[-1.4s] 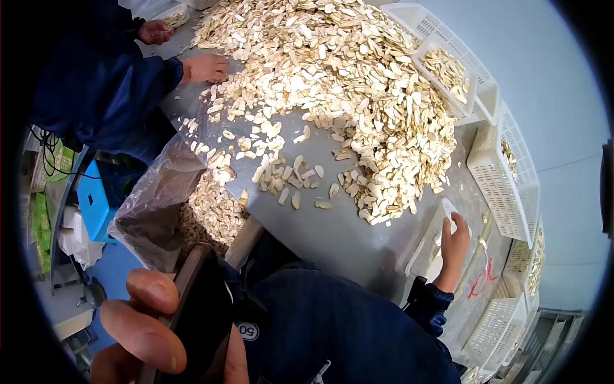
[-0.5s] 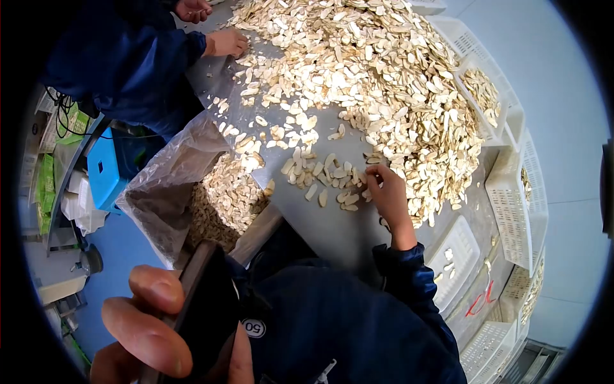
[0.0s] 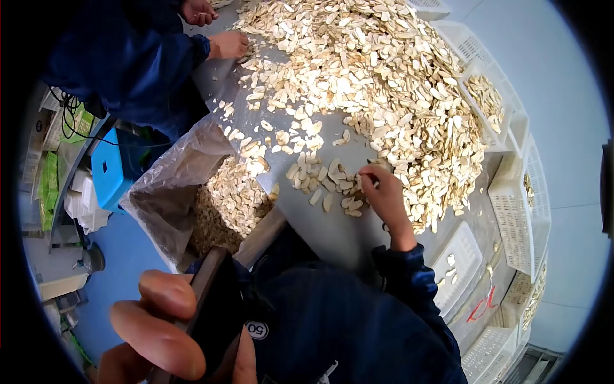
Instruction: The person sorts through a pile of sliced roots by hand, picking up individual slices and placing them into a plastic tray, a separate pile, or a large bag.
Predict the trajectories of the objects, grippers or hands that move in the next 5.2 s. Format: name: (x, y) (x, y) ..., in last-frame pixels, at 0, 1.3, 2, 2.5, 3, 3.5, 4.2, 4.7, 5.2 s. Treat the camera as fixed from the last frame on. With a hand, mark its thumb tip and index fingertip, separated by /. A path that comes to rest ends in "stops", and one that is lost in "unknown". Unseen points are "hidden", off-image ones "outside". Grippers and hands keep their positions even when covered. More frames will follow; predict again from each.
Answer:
black smartphone: (211, 319) (228, 305) (219, 283) (228, 281) (235, 274) (253, 280) (341, 271) (251, 260) (299, 220)
pale root slice: hidden hidden hidden hidden hidden (369, 196) (385, 202) (427, 169) (466, 136)
right hand: (363, 176)/(361, 171) (375, 174)/(375, 175) (371, 173)/(370, 174) (388, 185)/(386, 189) (374, 195)/(373, 190) (367, 206)/(368, 202) (382, 206)/(381, 205) (379, 168)/(380, 163) (468, 142)/(456, 138)

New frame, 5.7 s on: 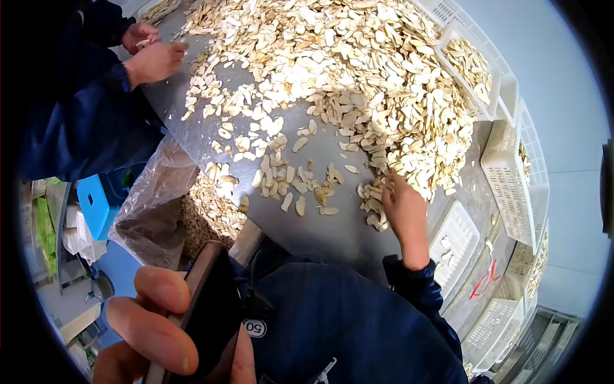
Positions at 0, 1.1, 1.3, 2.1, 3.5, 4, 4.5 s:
black smartphone: (204, 315) hidden hidden hidden hidden (216, 326) (207, 323)
handful of root slices: hidden hidden hidden (387, 206) (361, 213) (359, 216) (368, 198)
right hand: (388, 189)/(391, 179) (350, 195)/(355, 188) (348, 206)/(355, 196) (378, 206)/(372, 195) (352, 213)/(357, 203) (346, 213)/(349, 205) (360, 198)/(361, 189)

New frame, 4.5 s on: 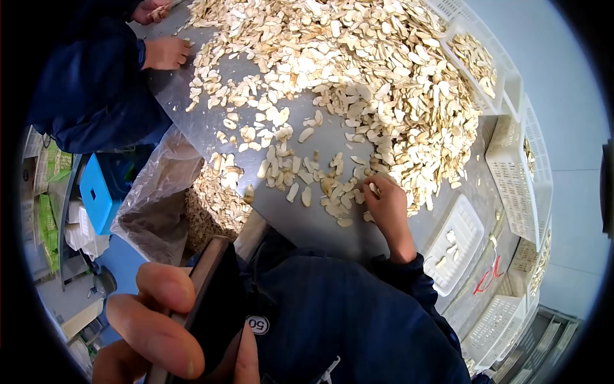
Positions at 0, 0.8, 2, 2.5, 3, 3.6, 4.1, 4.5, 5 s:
black smartphone: (211, 312) (220, 318) outside outside outside outside outside outside outside
handful of root slices: (374, 189) (377, 204) (420, 260) (451, 287) (456, 276) (454, 268) (457, 260) (456, 259) (440, 260)
right hand: (366, 188)/(367, 180) (368, 207)/(369, 207) (435, 245)/(426, 239) (468, 285)/(461, 274) (476, 274)/(469, 262) (473, 271)/(466, 257) (469, 262)/(467, 248) (460, 263)/(466, 248) (464, 270)/(477, 248)

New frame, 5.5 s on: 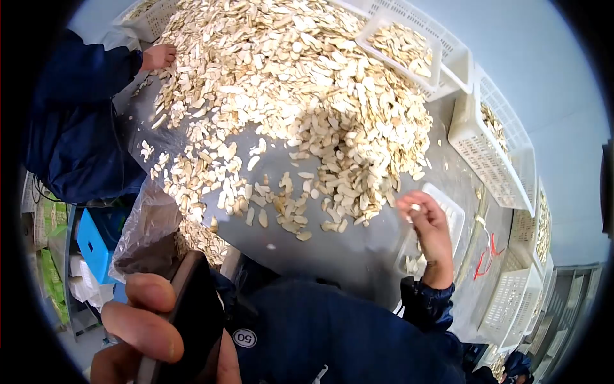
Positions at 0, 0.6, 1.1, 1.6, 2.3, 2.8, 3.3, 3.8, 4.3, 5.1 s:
black smartphone: (187, 321) (143, 292) (125, 282) (104, 264) (98, 284) (73, 284) hidden (65, 294) (73, 300) (122, 318)
small pile of root slices: (268, 201) (268, 201) (268, 201) (251, 199) (178, 228) hidden hidden hidden hidden hidden
small pile of root slices: (197, 173) (197, 173) (197, 173) (197, 173) (197, 173) (178, 163) (187, 209) hidden hidden hidden
small pile of root slices: hidden hidden hidden hidden hidden hidden hidden hidden (137, 221) (306, 194)
right hand: (412, 210)/(409, 193) (359, 140)/(357, 132) (293, 201)/(282, 178) (287, 247)/(285, 212) (185, 246)/(163, 222) (181, 164)/(177, 141) (193, 163)/(188, 153) (229, 140)/(233, 137) (359, 43)/(369, 35) (338, 192)/(344, 168)

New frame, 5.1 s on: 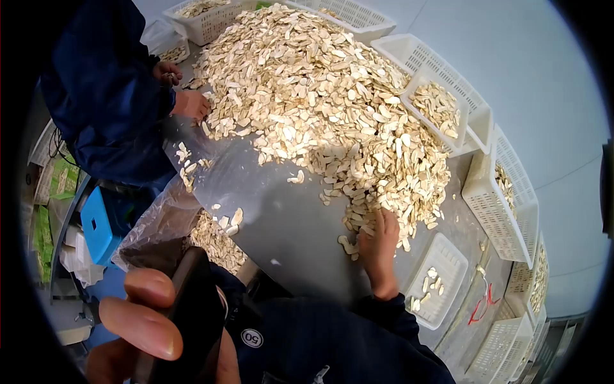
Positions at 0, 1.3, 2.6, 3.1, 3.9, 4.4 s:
black smartphone: (188, 319) (173, 314) (174, 292) (176, 278) (177, 274) (179, 280)
small pile of root slices: (361, 230) (298, 233) (304, 225) stops
right hand: (365, 231)/(375, 211) (312, 215)/(306, 209) (321, 226)/(321, 218) (300, 234)/(307, 212) (332, 222)/(332, 213) (328, 228)/(330, 219)

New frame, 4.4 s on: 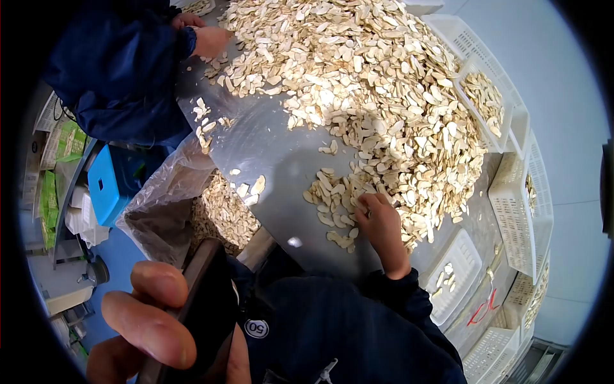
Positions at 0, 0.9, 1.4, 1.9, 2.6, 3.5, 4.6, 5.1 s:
black smartphone: (199, 314) (213, 314) (210, 313) (222, 315) (217, 318) (214, 314) (213, 318) (202, 319)
handful of root slices: hidden (395, 214) (387, 208) (380, 217) (369, 230) (373, 239) (372, 240) (345, 218)
left hand: (234, 346)/(179, 372) (260, 340)/(195, 374) (255, 345)/(193, 376) (242, 354)/(162, 369) (249, 350)/(191, 375) outside (195, 364)/(175, 375) (186, 372)/(165, 379)
right hand: (359, 209)/(362, 200) (389, 208)/(386, 208) (377, 213)/(379, 210) (364, 227)/(366, 219) (367, 232)/(370, 224) (360, 242)/(358, 239) (378, 233)/(368, 224) (342, 216)/(344, 210)

